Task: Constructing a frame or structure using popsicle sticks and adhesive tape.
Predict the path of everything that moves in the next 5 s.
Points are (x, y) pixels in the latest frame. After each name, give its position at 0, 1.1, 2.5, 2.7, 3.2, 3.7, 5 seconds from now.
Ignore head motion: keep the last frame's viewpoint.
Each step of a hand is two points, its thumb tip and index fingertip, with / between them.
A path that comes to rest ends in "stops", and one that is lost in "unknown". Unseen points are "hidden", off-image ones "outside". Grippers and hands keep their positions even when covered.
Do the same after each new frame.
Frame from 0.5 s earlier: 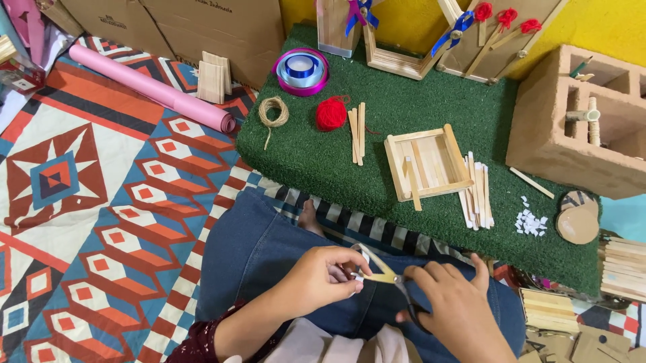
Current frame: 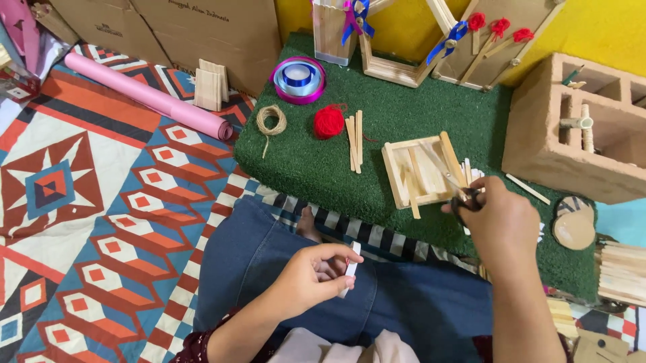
white adhesive tape roll: (350, 268) (369, 274) (346, 251) (347, 252) stops
wooden popsicle stick: hidden hidden (346, 259) (347, 275) (350, 286) (363, 310) (353, 291)
left hand: (350, 287)/(360, 263) (369, 290)/(372, 240) (363, 271)/(365, 260) (370, 280)/(368, 275) (373, 286)/(368, 286) (381, 299)/(376, 295) (376, 287)/(370, 289)
right hand: (461, 209)/(478, 191) (373, 251)/(376, 248) (384, 283)/(383, 281) (385, 281)/(385, 280) (382, 281)/(382, 280) (384, 283)/(385, 282) (387, 279)/(387, 279)

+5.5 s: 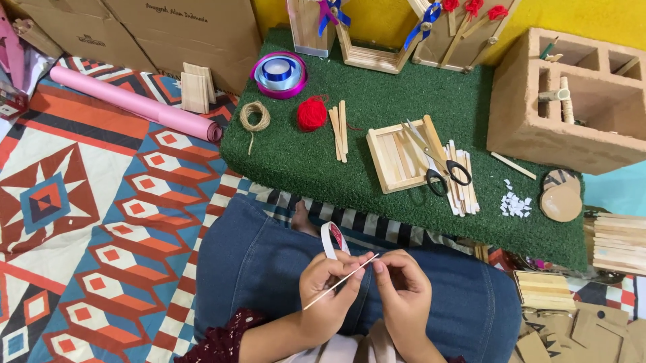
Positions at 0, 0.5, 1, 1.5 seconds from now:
white adhesive tape roll: (334, 242) (337, 244) (338, 246) (348, 249)
wooden popsicle stick: (341, 281) (345, 287) (347, 293) (356, 237)
left hand: (363, 276)/(356, 275) (365, 278)/(358, 276) (366, 281)/(360, 283) (366, 265)/(366, 239)
right hand: (374, 269)/(375, 267) (374, 267)/(374, 267) (375, 268)/(380, 277) (388, 261)/(390, 253)

